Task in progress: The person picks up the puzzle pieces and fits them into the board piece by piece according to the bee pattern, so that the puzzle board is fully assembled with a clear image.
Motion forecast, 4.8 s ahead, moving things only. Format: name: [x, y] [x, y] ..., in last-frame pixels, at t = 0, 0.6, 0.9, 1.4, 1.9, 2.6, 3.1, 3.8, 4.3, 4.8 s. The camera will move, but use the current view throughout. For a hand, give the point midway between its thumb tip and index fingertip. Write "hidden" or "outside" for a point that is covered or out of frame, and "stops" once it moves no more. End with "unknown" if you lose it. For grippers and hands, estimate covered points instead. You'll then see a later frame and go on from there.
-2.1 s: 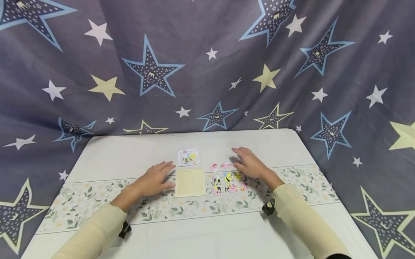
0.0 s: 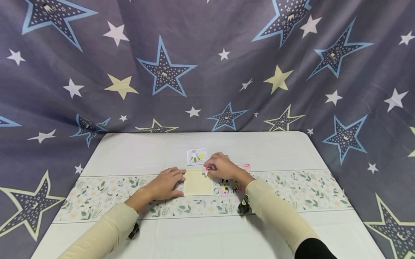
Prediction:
pink corner puzzle piece with red flower: [206, 170] [193, 173] stops
pink edge puzzle piece with wing tips: [234, 166] [234, 166] [234, 166] [234, 166] [234, 166] [234, 167] [234, 167] [232, 168] [219, 170] [205, 172]
right hand: [201, 169] [189, 172] [187, 173] [186, 174] [191, 171] [215, 167] [227, 167] [227, 166] [214, 169] [200, 171]

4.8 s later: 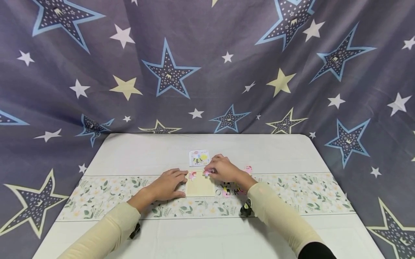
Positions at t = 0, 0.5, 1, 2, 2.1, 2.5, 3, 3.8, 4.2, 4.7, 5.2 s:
pink edge puzzle piece with wing tips: [207, 173] [199, 176] stops
pink corner puzzle piece with pink flower: [249, 169] [249, 169] [249, 169] [249, 169] [249, 169] [249, 169] [249, 169] [249, 169] [243, 169] [231, 171] [216, 174]
right hand: [202, 172] [195, 175] [194, 175] [212, 166] [215, 166] [229, 164] [239, 167] [242, 169] [237, 168] [224, 168] [210, 172]

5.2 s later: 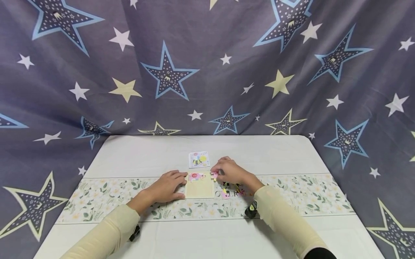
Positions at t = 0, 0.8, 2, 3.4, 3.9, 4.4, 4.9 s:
puzzle piece with bee tail: hidden hidden hidden [222, 182] [214, 182] [200, 182] [192, 185]
right hand: [209, 174] [203, 177] [212, 176] [218, 180] [209, 180] [196, 181] [187, 183]

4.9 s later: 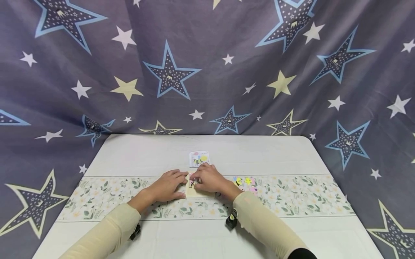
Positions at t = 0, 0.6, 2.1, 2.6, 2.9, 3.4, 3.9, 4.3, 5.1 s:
puzzle piece with striped bee body: [238, 181] [238, 181] [238, 181] [238, 181] [238, 180] [238, 180] [233, 181] [223, 182] [203, 183]
right hand: [188, 182] [187, 183] [220, 176] [231, 176] [232, 179] [231, 180] [227, 179] [218, 179] [199, 182]

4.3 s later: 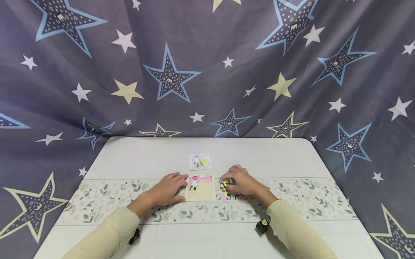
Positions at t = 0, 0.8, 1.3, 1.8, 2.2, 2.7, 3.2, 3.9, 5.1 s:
puzzle piece with striped bee body: [224, 185] [203, 186] stops
right hand: [219, 182] [200, 184] [195, 185] [195, 186] [197, 182] [208, 178] [223, 177] [242, 177] [242, 183]

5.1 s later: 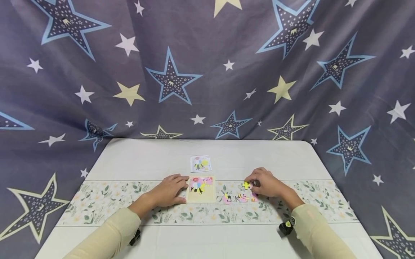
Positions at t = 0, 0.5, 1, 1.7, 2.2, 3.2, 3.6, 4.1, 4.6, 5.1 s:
puzzle piece with yellow bee face: [246, 185] [235, 184] [222, 185] [207, 188] stops
pale pink corner puzzle piece with yellow tab: [227, 199] [227, 199] [227, 199] [227, 199] [227, 199] [227, 199] [227, 199] [226, 199] [226, 199] [217, 197]
right hand: [243, 184] [233, 182] [219, 183] [205, 187] [204, 188] [215, 188] [220, 192] [221, 199] [220, 199] [212, 196]

